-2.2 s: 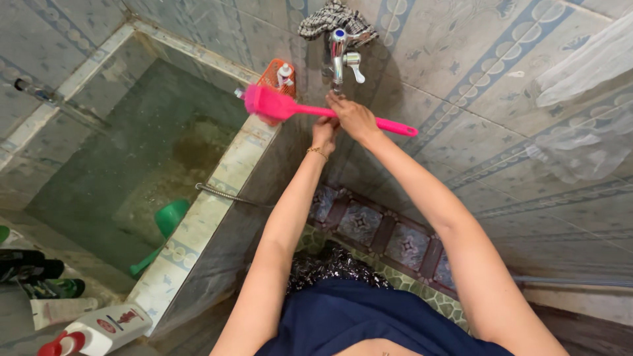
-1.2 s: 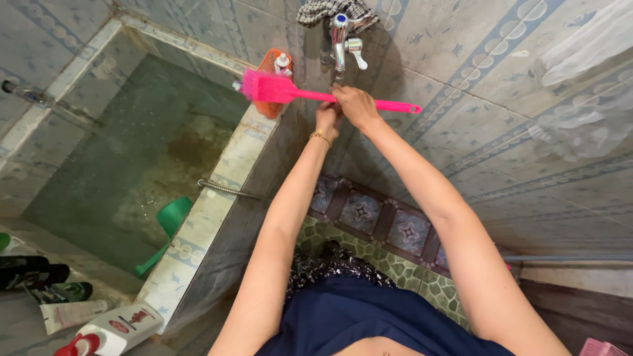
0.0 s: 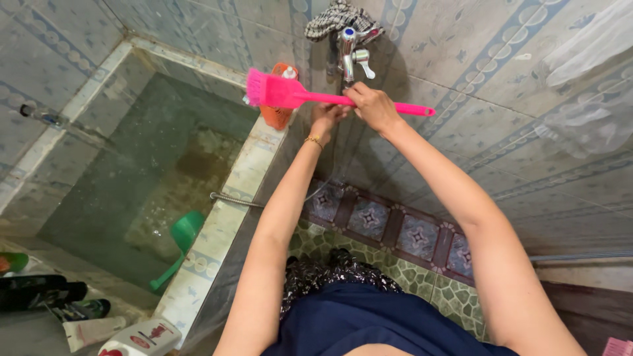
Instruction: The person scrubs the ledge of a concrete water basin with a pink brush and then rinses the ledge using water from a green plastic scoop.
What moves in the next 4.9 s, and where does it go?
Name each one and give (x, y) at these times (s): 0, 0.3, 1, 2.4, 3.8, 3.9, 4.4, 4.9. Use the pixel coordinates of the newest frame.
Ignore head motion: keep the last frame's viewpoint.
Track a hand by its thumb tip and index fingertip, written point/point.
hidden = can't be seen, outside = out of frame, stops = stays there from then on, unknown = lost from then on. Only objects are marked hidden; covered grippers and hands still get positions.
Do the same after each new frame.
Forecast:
pink long-handled scrub brush: (324, 98) (340, 39) (327, 58) (336, 186) (332, 189) (334, 189) (312, 187) (313, 151)
orange plastic toiletry basket: (280, 101) (280, 101) (266, 97) (222, 165) (199, 223) (209, 209) (207, 197) (194, 195)
left hand: (340, 101)/(343, 99) (344, 111)/(339, 120) (283, 122)/(284, 121) (244, 178)/(249, 167) (256, 164)/(252, 155) (267, 159)/(259, 148) (270, 166)/(251, 151) (262, 165)/(248, 153)
right hand: (354, 107)/(347, 94) (372, 49)/(360, 27) (348, 77)/(342, 51) (334, 196)/(339, 194) (331, 199)/(334, 194) (332, 201)/(336, 195) (320, 198)/(316, 182) (312, 152)/(309, 136)

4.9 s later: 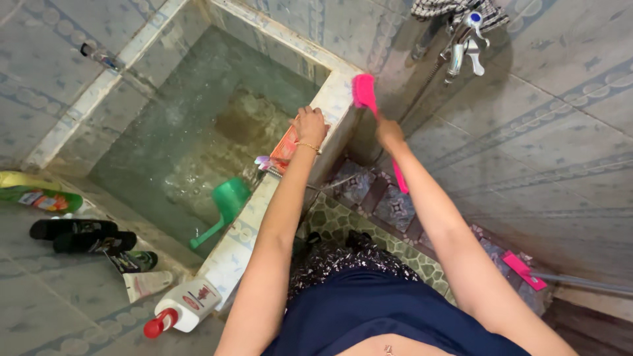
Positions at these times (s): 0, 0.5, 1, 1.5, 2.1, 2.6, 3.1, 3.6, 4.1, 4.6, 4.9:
pink long-handled scrub brush: (380, 123) (362, 172) (375, 124) (366, 165) (380, 123) (368, 173) (382, 129) (379, 156) (391, 133) (386, 154) (387, 150)
right hand: (380, 123)/(378, 106) (364, 179)/(361, 154) (371, 122)/(375, 103) (366, 169)/(368, 150) (374, 125)/(378, 106) (366, 174)/(367, 154) (376, 128)/(384, 114) (379, 163)/(377, 145) (392, 140)/(394, 125) (384, 162)/(385, 145) (385, 158)/(385, 142)

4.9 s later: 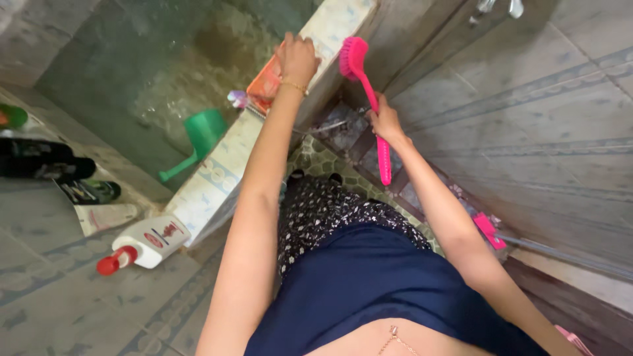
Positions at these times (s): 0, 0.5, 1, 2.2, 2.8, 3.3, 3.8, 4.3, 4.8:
pink long-handled scrub brush: (374, 102) (378, 78) (380, 85) (387, 52) (390, 47) (378, 70) (384, 62) (378, 61) (374, 85)
right hand: (370, 111)/(374, 92) (373, 85)/(381, 66) (380, 92)/(382, 71) (390, 58)/(387, 43) (394, 51)/(387, 39) (379, 77)/(374, 56) (390, 73)/(381, 51) (385, 72)/(379, 48) (380, 97)/(371, 73)

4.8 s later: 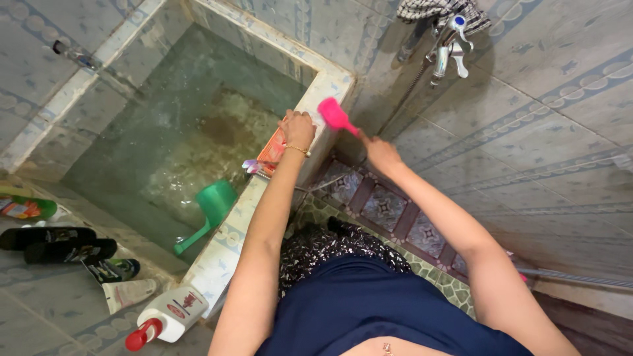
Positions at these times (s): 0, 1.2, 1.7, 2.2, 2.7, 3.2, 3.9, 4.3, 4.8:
pink long-handled scrub brush: (364, 138) (363, 121) (359, 119) (361, 139) (365, 112) (357, 151) (363, 140) (350, 157) (361, 124)
right hand: (372, 148)/(360, 130) (369, 128)/(358, 113) (364, 127)/(357, 112) (368, 149)/(359, 129) (369, 119)/(365, 105) (366, 164)/(354, 141) (362, 143)/(364, 125) (349, 163)/(353, 144) (356, 123)/(361, 106)

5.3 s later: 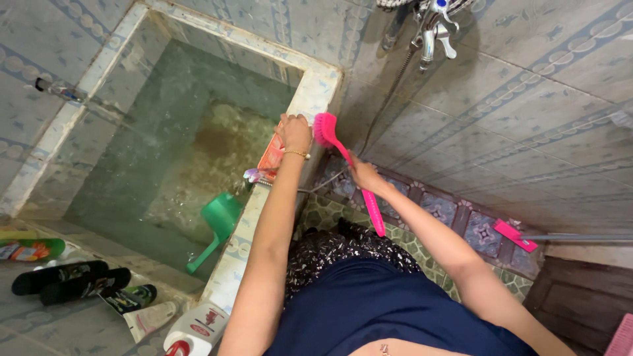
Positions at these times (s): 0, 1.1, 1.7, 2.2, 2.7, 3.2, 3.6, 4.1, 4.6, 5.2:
pink long-handled scrub brush: (350, 162) (356, 159) (364, 115) (354, 150) (361, 103) (349, 146) (360, 127) (350, 140) (409, 191) (458, 221)
orange plastic toiletry basket: (272, 157) (270, 158) (270, 158) (271, 159) (271, 162) (272, 160) (272, 160) (275, 158) (338, 170) (338, 170)
left hand: (308, 126)/(300, 121) (310, 130)/(300, 109) (311, 131)/(300, 108) (307, 126)/(301, 108) (311, 130)/(301, 111) (308, 126)/(301, 111) (312, 130)/(302, 112) (316, 128)/(304, 107) (376, 123)/(357, 101) (438, 182)/(432, 152)
right hand: (350, 166)/(351, 148) (358, 166)/(353, 144) (368, 117)/(361, 100) (365, 166)/(348, 140) (362, 105)/(356, 93) (358, 162)/(343, 137) (366, 136)/(355, 115) (347, 146)/(349, 125) (407, 197)/(412, 178) (454, 225)/(464, 215)

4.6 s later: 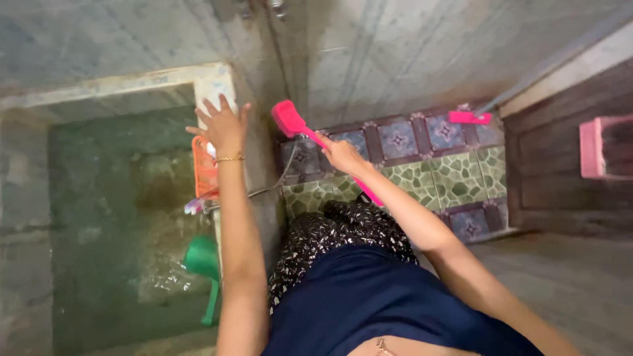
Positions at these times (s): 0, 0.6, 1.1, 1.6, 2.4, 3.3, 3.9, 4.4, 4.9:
pink long-handled scrub brush: (323, 144) (376, 143) (361, 143) (323, 131) (280, 105) (296, 115) (283, 94) (295, 121) (275, 84)
left hand: (248, 107)/(219, 97) (341, 121)/(320, 99) (324, 120)/(303, 98) (276, 116)/(233, 103) (254, 138)/(218, 130) (254, 140)/(223, 128) stops
right hand: (325, 150)/(319, 132) (375, 149)/(378, 135) (360, 149)/(363, 135) (326, 136)/(317, 121) (285, 109)/(270, 99) (304, 118)/(283, 110) (287, 96)/(269, 86) (304, 122)/(281, 117) (277, 84)/(265, 78)

